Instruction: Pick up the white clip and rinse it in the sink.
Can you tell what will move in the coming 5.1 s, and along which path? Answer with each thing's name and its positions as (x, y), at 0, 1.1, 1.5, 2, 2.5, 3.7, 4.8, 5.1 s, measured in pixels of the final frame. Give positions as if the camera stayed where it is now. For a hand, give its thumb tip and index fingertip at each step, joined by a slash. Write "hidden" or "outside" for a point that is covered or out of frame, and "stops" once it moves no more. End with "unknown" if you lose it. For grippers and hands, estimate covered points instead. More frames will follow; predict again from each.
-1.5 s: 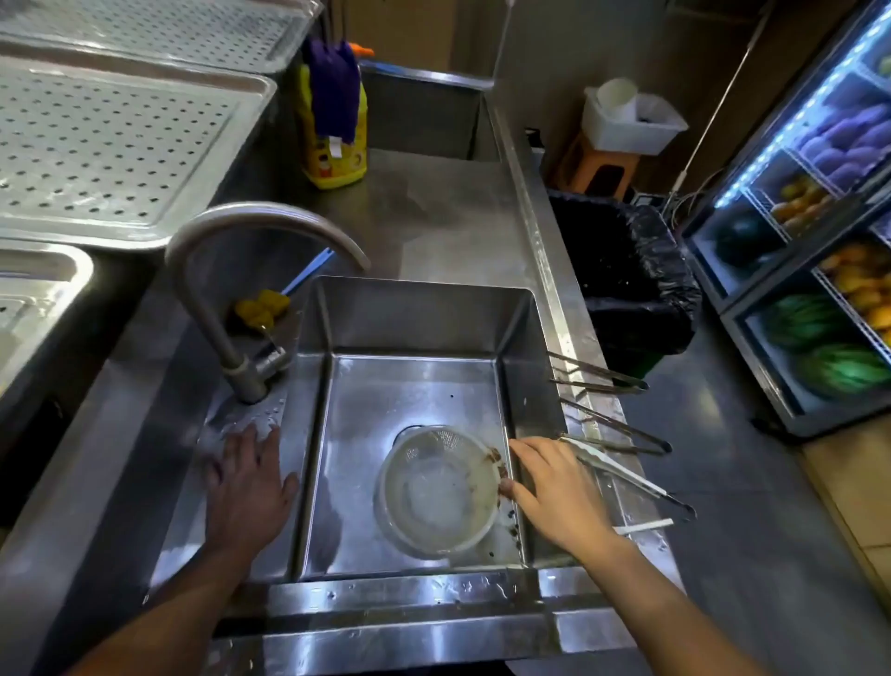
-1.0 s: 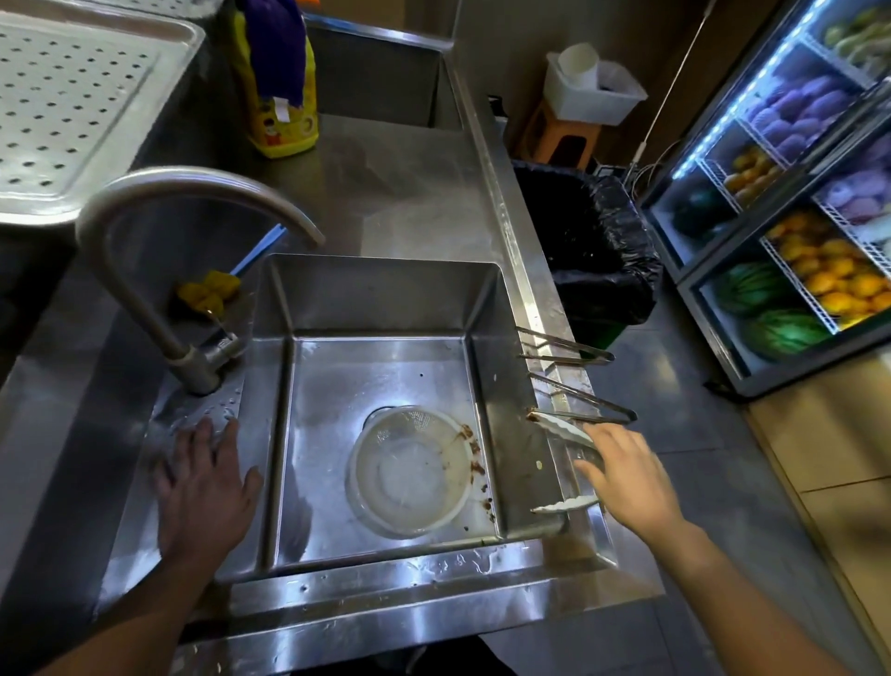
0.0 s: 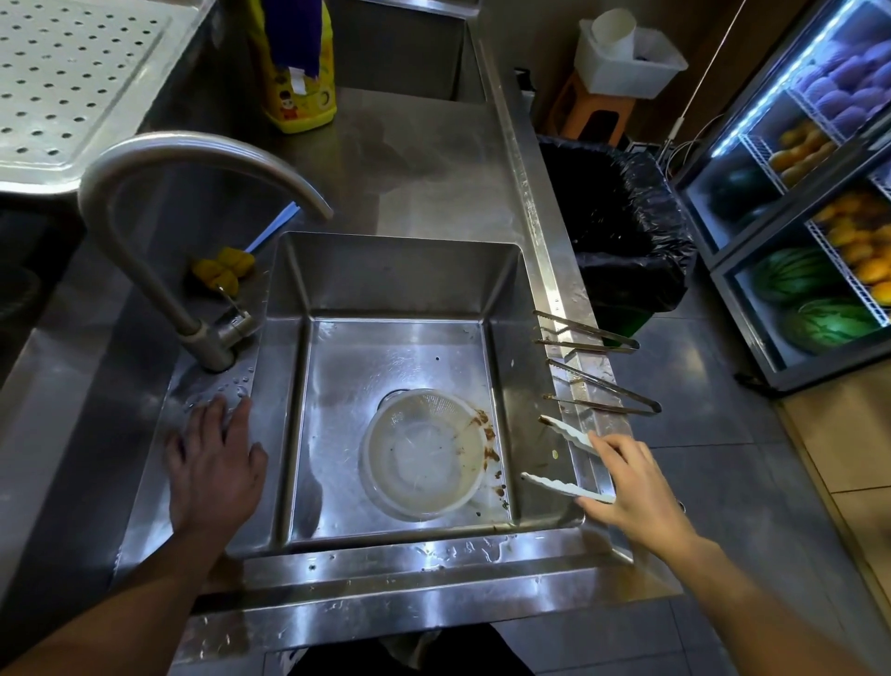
white plastic tongs: (588, 463) (290, 408) (241, 429) (179, 418) (166, 408) (171, 422) (248, 392) (259, 389)
left hand: (254, 451)/(240, 412) (299, 437)/(293, 398) (266, 413)/(289, 385) (240, 432)/(255, 407) (235, 430)/(242, 406) (233, 443)/(246, 431) (297, 430)/(297, 372) (276, 448)/(293, 393)
right hand: (579, 507)/(591, 440) (287, 429)/(318, 385) (284, 441)/(274, 396) (202, 290)/(220, 295) (223, 287)/(242, 305) (229, 286)/(244, 303) (287, 327)/(302, 357) (293, 327)/(294, 344)

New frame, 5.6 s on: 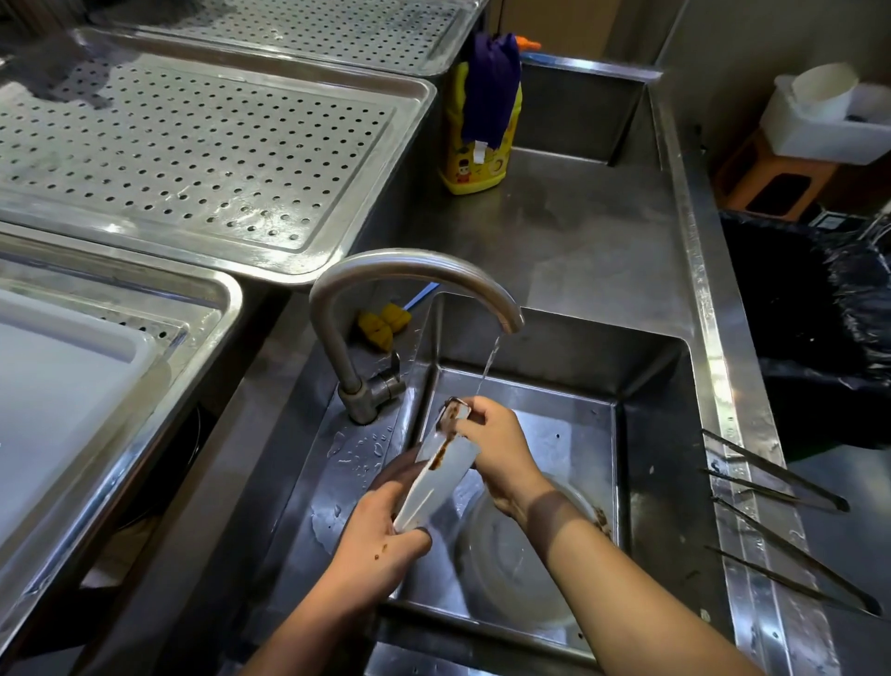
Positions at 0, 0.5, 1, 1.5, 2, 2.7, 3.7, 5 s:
white plastic tongs: (432, 485) (442, 492) (438, 481) (429, 457) (443, 462) (447, 458) (445, 458) (435, 451)
left hand: (418, 543)/(456, 496) (424, 543)/(457, 469) (424, 532)/(463, 476) (425, 509)/(451, 474) (430, 508)/(460, 445) (434, 503)/(455, 459) (433, 498)/(467, 462) (468, 486)/(457, 453)
right hand: (446, 412)/(443, 421) (451, 402)/(443, 405) (461, 411)/(455, 404) (469, 404)/(459, 405) (460, 403)/(462, 412) (474, 389)/(467, 394) (471, 404)/(463, 386) (473, 364)/(454, 374)

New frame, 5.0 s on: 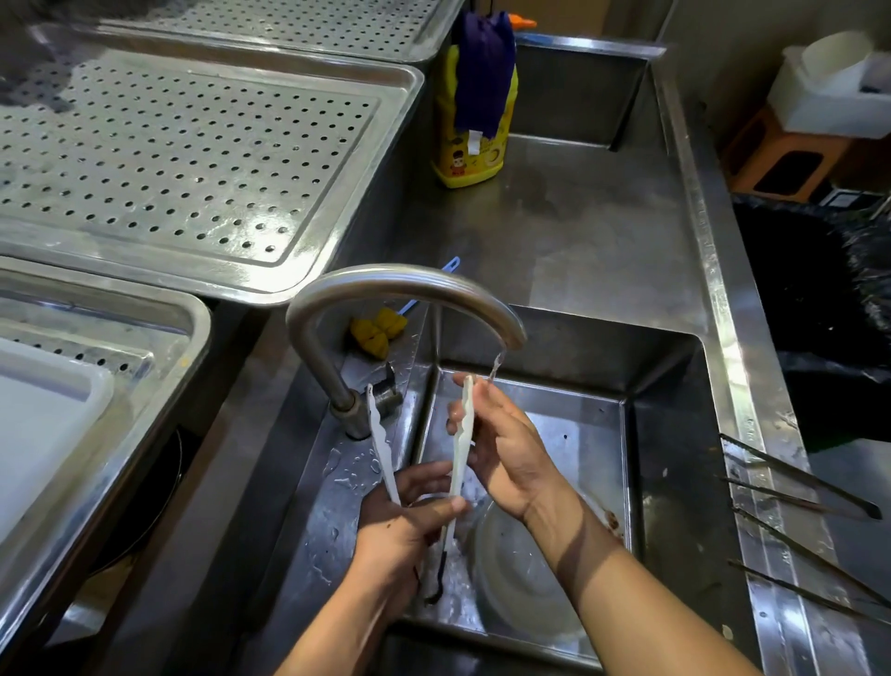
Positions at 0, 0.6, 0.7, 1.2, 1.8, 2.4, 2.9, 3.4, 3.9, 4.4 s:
white plastic tongs: (434, 474) (441, 485) (443, 486) (448, 492) (457, 476) (436, 443) (467, 449) (454, 431) (438, 418) (467, 407)
left hand: (471, 512)/(458, 475) (468, 511)/(467, 478) (476, 517)/(475, 482) (485, 524)/(485, 494) (495, 493)/(485, 463) (457, 485)/(454, 443) (439, 498)/(458, 467) (443, 474)/(459, 454) (443, 479)/(446, 464) (471, 442)/(476, 446)
right hand: (473, 377)/(452, 388) (468, 411)/(462, 375) (466, 433)/(467, 384) (482, 406)/(472, 372) (487, 368)/(477, 368) (492, 371)/(469, 361) (477, 392)/(473, 390) (455, 418)/(461, 388) (442, 418)/(448, 392) (466, 412)/(466, 399)

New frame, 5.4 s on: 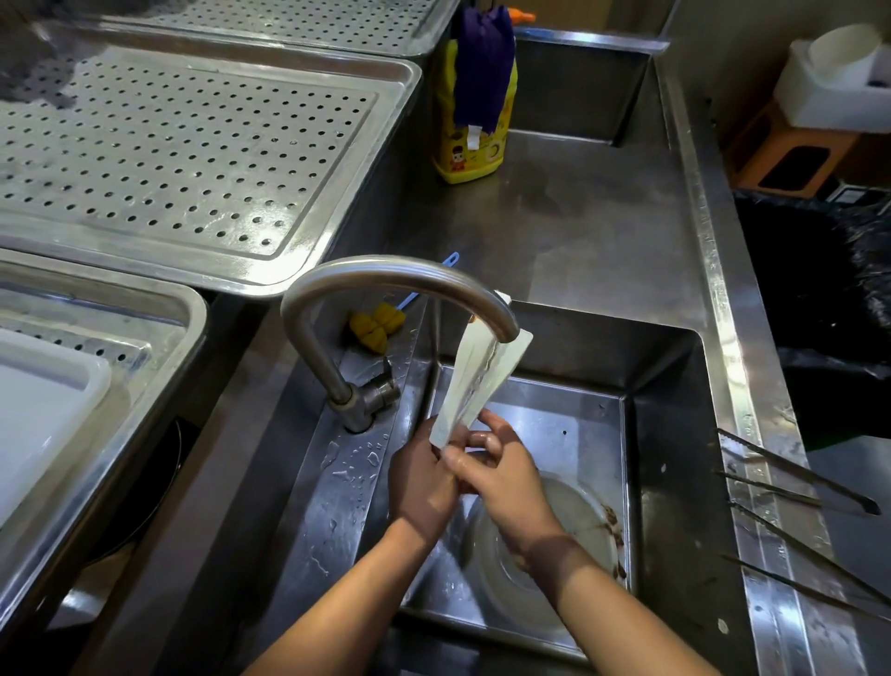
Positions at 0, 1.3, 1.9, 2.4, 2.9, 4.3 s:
white plastic tongs: (471, 390) (461, 440) (467, 449) (453, 449) (452, 447) (447, 452)
left hand: (460, 425)/(466, 431) (471, 504)/(464, 468) (463, 490)/(460, 499) (456, 489)/(458, 493) (467, 478)/(445, 488) (419, 494)/(415, 438)
right hand: (445, 457)/(467, 413) (475, 410)/(465, 404) (475, 395)/(483, 376) (479, 373)/(473, 385) (509, 366)/(491, 383) (473, 372)/(459, 370)

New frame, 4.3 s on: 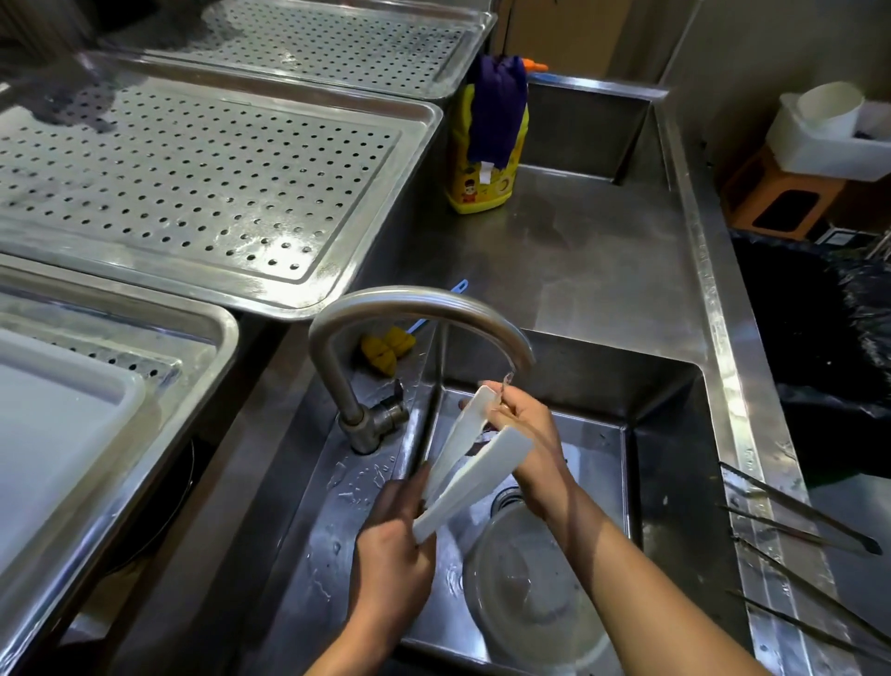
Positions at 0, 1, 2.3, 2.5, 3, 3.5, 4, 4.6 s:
white plastic tongs: (457, 477) (456, 453) (474, 416) (468, 406) (500, 412) (517, 432) (507, 414) (486, 428)
left hand: (427, 518)/(426, 461) (450, 501)/(458, 474) (499, 435)/(505, 430) (496, 427)/(500, 435) (505, 422)/(523, 432) (526, 419)/(535, 451) (517, 419)/(521, 456) (491, 420)/(500, 450)
right hand: (485, 398)/(471, 396) (504, 398)/(497, 403) (495, 374)/(492, 370) (472, 362)/(480, 357) (492, 376)/(507, 362) (520, 349)/(509, 370) (496, 369)/(518, 359) (465, 363)/(482, 351)

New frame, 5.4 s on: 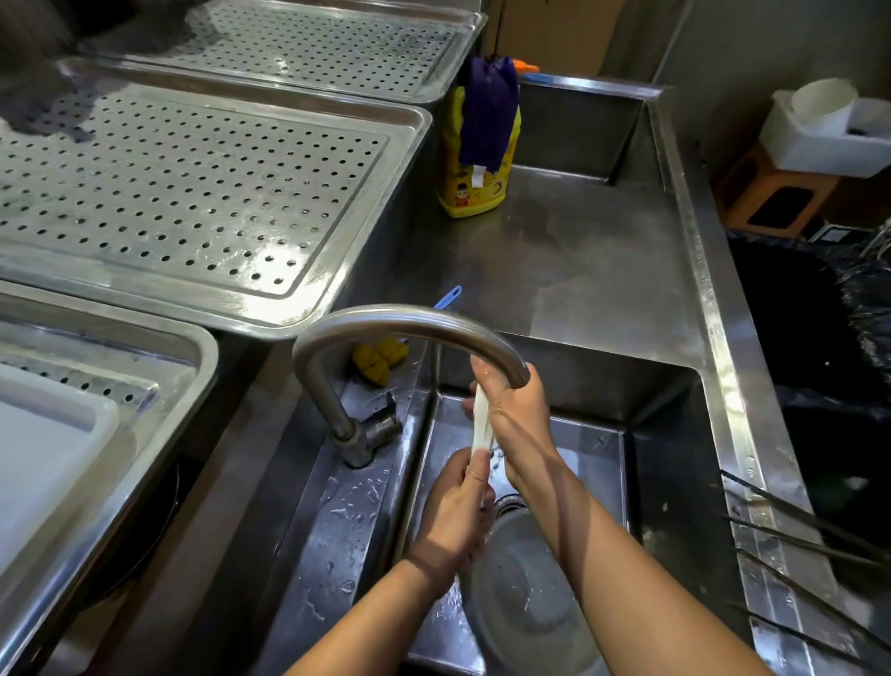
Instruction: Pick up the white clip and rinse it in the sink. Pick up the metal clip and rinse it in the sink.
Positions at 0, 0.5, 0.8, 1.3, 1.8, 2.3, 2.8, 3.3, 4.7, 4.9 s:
white plastic tongs: (482, 425) (490, 430) (477, 412) (478, 451) (490, 455) (542, 560) (540, 602) (533, 590) (564, 630) (564, 630)
metal tongs: (816, 613) (816, 613) (816, 613) (816, 613) (816, 613) (816, 613) (816, 613) (816, 613) outside outside
left hand: (485, 439)/(499, 477) (461, 407)/(507, 446) (454, 423)/(483, 482) (447, 433)/(489, 501) (422, 503)/(423, 510) (383, 540)/(378, 484) (381, 535)/(376, 482) (371, 527)/(376, 478) (377, 526)/(373, 489) (378, 527)/(374, 491)
right hand: (467, 362)/(484, 362) (477, 417)/(481, 421) (458, 378)/(486, 369) (460, 414)/(462, 399) (454, 399)/(464, 396) (495, 503)/(506, 518) (499, 580)/(553, 552) (496, 581)/(553, 547) (774, 635)/(811, 584) (769, 626)/(806, 589)

